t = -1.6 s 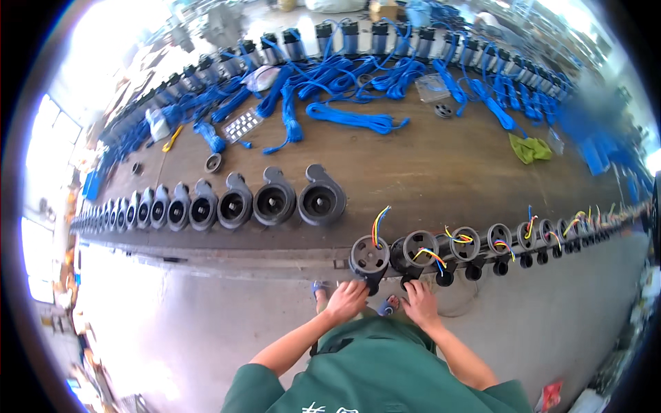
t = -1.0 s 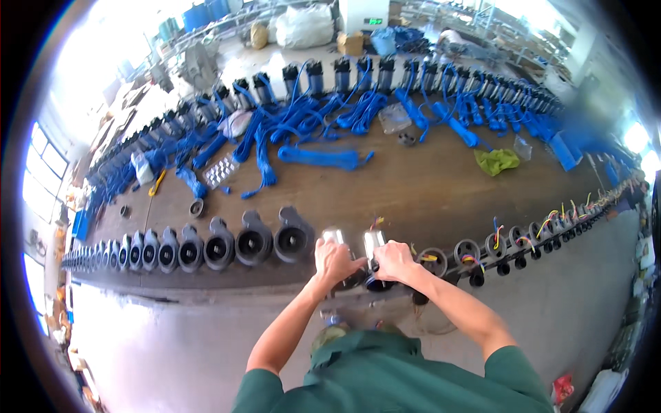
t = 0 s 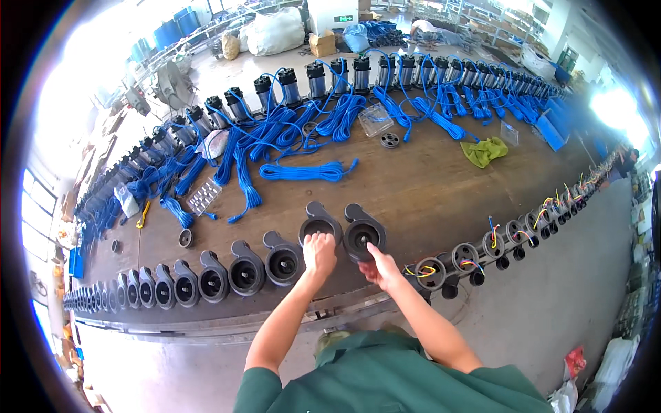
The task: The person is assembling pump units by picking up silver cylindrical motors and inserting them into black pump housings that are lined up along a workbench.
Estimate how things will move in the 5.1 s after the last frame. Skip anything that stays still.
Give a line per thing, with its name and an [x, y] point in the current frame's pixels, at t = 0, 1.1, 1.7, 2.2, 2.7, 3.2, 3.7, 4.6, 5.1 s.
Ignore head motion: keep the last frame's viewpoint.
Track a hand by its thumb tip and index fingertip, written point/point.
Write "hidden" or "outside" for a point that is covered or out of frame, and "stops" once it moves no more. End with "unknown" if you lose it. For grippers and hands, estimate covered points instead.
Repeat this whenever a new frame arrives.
steel pump with black housing: [320, 229] [335, 242] stops
steel pump with black housing: [364, 236] [380, 233] stops
steel pump with black housing: [429, 274] [429, 274] [418, 276] [415, 248] [419, 248] [402, 239] [420, 224] stops
steel pump with black housing: [464, 259] [464, 259] [450, 261] [447, 245] [457, 246] [437, 225] [449, 215] stops
steel pump with black housing: [493, 246] [493, 246] [493, 246] [493, 246] [493, 246] [493, 246] [493, 246] [484, 225] [465, 218]
steel pump with black housing: [515, 234] [515, 234] [515, 234] [515, 234] [515, 234] [515, 234] [515, 234] [500, 222] [493, 212]
left hand: [329, 252]/[329, 245] [351, 268]/[346, 256] [423, 309]/[420, 307] [430, 277]/[426, 267] [417, 204]/[403, 214] [396, 199]/[387, 206] [403, 204]/[399, 202] [487, 240]/[475, 241] [458, 186]/[448, 190]
right hand: [369, 247]/[365, 260] [380, 253]/[380, 258] [458, 291]/[456, 283] [454, 294]/[455, 289] [434, 212]/[441, 213] [418, 192]/[422, 193] [470, 188]/[470, 185] [496, 241]/[499, 236] [474, 185]/[475, 186]

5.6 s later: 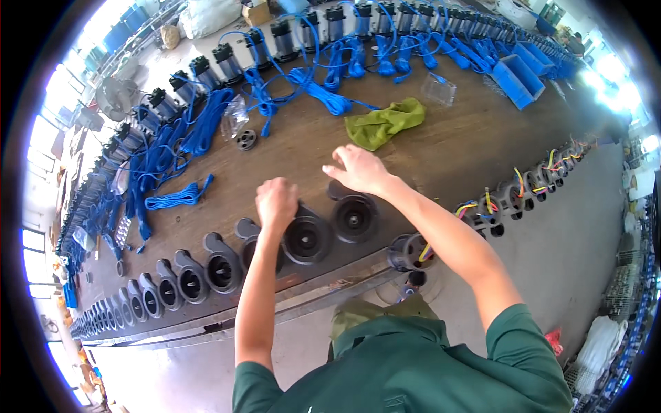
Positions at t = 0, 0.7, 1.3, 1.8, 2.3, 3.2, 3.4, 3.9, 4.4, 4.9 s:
steel pump with black housing: [410, 252] [407, 239] [392, 209] [392, 204] [392, 197] [403, 192] stops
steel pump with black housing: [445, 223] [431, 218] [430, 197] [424, 188] [415, 177] [428, 174] [437, 179] stops
steel pump with black housing: [489, 208] [489, 208] [489, 208] [489, 208] [489, 208] [489, 208] [489, 208] [472, 202] [449, 184] [456, 175]
steel pump with black housing: [510, 195] [510, 195] [510, 195] [510, 195] [510, 195] [510, 195] [510, 195] [484, 198] [482, 174] [489, 163]
left hand: [294, 194]/[286, 193] [418, 286]/[416, 281] [378, 167]/[367, 178] [373, 163]/[365, 175] [382, 209]/[378, 208] [381, 202]/[383, 205] [457, 247]/[454, 246] [482, 240]/[481, 232] [449, 145]/[433, 154] [471, 192]/[463, 199]
right hand: [331, 171]/[344, 161] [448, 268]/[450, 260] [399, 167]/[407, 165] [390, 158]/[399, 158] [426, 177]/[430, 184] [437, 169]/[440, 160] [521, 202]/[522, 200] [495, 242]/[497, 236] [466, 146]/[466, 146] [502, 170]/[502, 169]

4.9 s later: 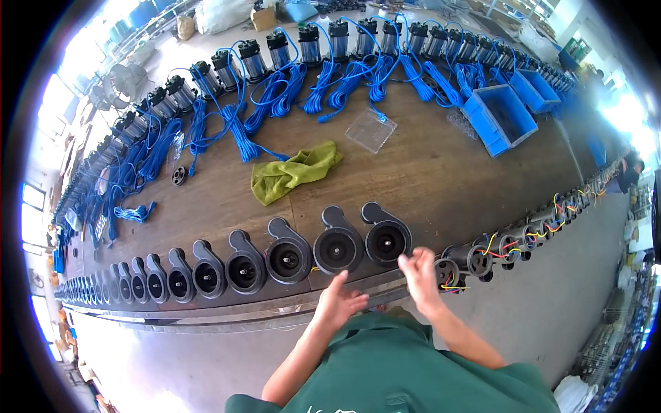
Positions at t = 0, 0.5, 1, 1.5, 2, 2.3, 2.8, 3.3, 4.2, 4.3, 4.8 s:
steel pump with black housing: [444, 274] [444, 274] [444, 274] [432, 269] [433, 243] [426, 231] [424, 231] [418, 227] [435, 223] stops
steel pump with black housing: [478, 260] [478, 260] [478, 260] [459, 250] [471, 242] [471, 224] [466, 212] [458, 213] [468, 211] stops
steel pump with black housing: [506, 248] [506, 248] [506, 248] [506, 248] [506, 248] [506, 248] [506, 248] [506, 248] [494, 250] [507, 243] [502, 223]
steel pump with black housing: [531, 235] [531, 235] [531, 235] [531, 235] [531, 235] [531, 235] [531, 235] [531, 235] [507, 239] [513, 235] [520, 218]
left hand: [348, 273]/[342, 277] [347, 258]/[342, 248] [345, 271]/[346, 270] [432, 303]/[430, 299] [449, 238]/[436, 244] [425, 187]/[413, 194] [438, 248]/[426, 252] [418, 240]/[412, 233] [480, 286]/[479, 284] [492, 282]/[490, 279] [489, 184]/[478, 191]
right hand: [399, 254]/[409, 249] [391, 248]/[387, 249] [409, 317]/[407, 315] [456, 292]/[455, 288] [463, 251]/[473, 244] [449, 189]/[451, 192] [476, 200]/[483, 193] [459, 226]/[453, 234] [497, 274]/[499, 270] [503, 274]/[505, 269] [501, 190]/[503, 191]

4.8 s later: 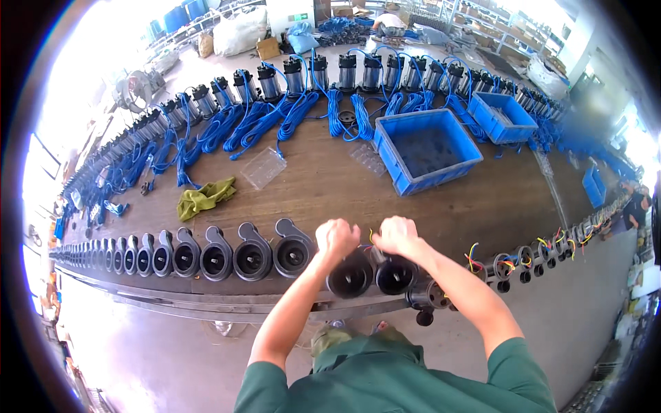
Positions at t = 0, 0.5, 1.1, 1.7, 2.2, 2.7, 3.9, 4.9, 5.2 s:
steel pump with black housing: [349, 276] [346, 247] [339, 246] stops
steel pump with black housing: [396, 274] [392, 240] [388, 238] [387, 242] stops
steel pump with black housing: [429, 296] [429, 296] [429, 296] [429, 296] [427, 292] [439, 259] [425, 241] stops
steel pump with black housing: [472, 275] [472, 275] [472, 275] [472, 275] [457, 275] [465, 253] [460, 234] stops
steel pump with black housing: [503, 266] [503, 266] [503, 266] [503, 266] [503, 266] [503, 266] [503, 266] [503, 266] [490, 262]
left hand: [355, 227]/[343, 235] [344, 213]/[336, 213] [341, 258]/[341, 250] [335, 260]/[337, 260] [417, 328]/[416, 324] [435, 285]/[425, 278] [417, 256]/[405, 243] [475, 310]/[475, 303] [479, 305]/[479, 302]
right hand: [375, 236]/[386, 237] [369, 193]/[378, 195] [390, 249]/[386, 256] [384, 256]/[381, 264] [452, 316]/[452, 308] [452, 290]/[455, 279] [459, 244]/[453, 247] [497, 299]/[501, 293] [498, 297]/[500, 293]

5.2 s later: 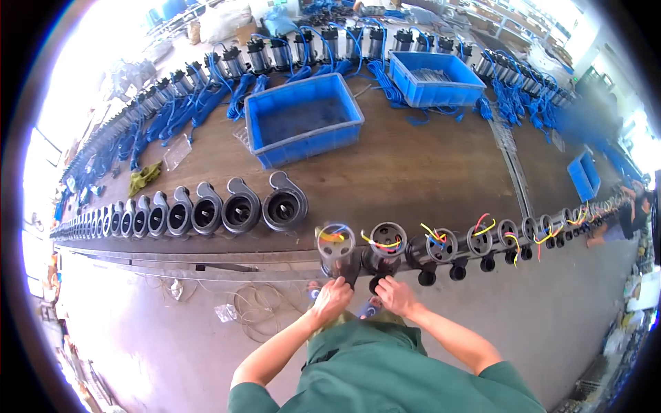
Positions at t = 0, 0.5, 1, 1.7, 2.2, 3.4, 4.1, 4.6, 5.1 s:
steel pump with black housing: [337, 248] [338, 244] [335, 189] [334, 206] stops
steel pump with black housing: [386, 246] [384, 243] [382, 194] stops
steel pump with black housing: [438, 246] [438, 246] [438, 246] [438, 246] [438, 246] [437, 221] [428, 199] [424, 195] [435, 192]
steel pump with black housing: [479, 240] [479, 240] [479, 240] [479, 240] [479, 240] [473, 228] [465, 201] [462, 194] [469, 192]
left hand: [347, 300]/[346, 297] [350, 204]/[336, 208] [348, 191]/[339, 191] [337, 220]/[339, 211] [328, 215]/[338, 214] [431, 186]/[418, 194] [421, 220]/[415, 213] [411, 214]/[410, 210] [476, 278]/[475, 271]
right hand: [381, 296]/[382, 293] [372, 217]/[383, 220] [373, 161]/[385, 160] [387, 211]/[381, 216] [380, 207]/[374, 215] [449, 196]/[454, 200] [460, 218]/[455, 223] [456, 208]/[449, 214] [507, 273]/[510, 268]

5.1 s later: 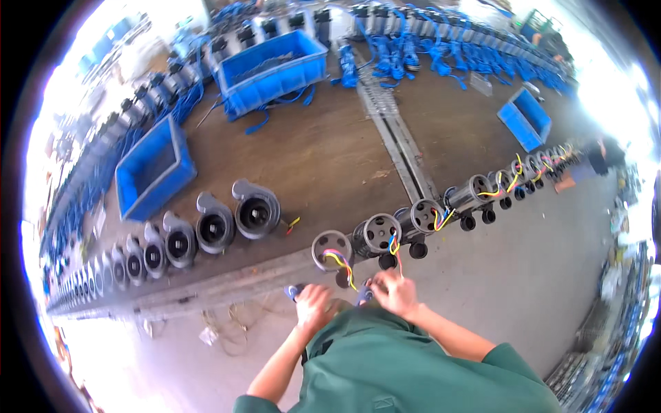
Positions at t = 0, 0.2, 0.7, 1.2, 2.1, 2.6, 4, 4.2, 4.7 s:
steel pump with black housing: [333, 251] [331, 252] [320, 227] [312, 197] [306, 200] [304, 205] stops
steel pump with black housing: [379, 234] [378, 233] [368, 230] [370, 194] [353, 182] stops
steel pump with black housing: [424, 217] [424, 217] [424, 217] [424, 217] [424, 217] [413, 218] [389, 173] [397, 174] [397, 174]
steel pump with black housing: [472, 192] [472, 192] [472, 192] [472, 192] [472, 192] [472, 192] [472, 192] [472, 192] [460, 197]
left hand: [330, 298]/[325, 290] [346, 291]/[345, 285] [342, 225]/[322, 232] [310, 173]/[303, 176] [307, 216]/[314, 215] [371, 252]/[372, 256] [373, 190]/[371, 184] [406, 211]/[400, 215] [460, 234]/[457, 232]
right hand: [369, 291]/[372, 284] [387, 270]/[387, 262] [367, 225]/[376, 224] [342, 153]/[353, 155] [360, 210]/[361, 220] [418, 260]/[418, 257] [481, 253]/[482, 250] [482, 236]/[485, 226] [489, 222]/[491, 213]

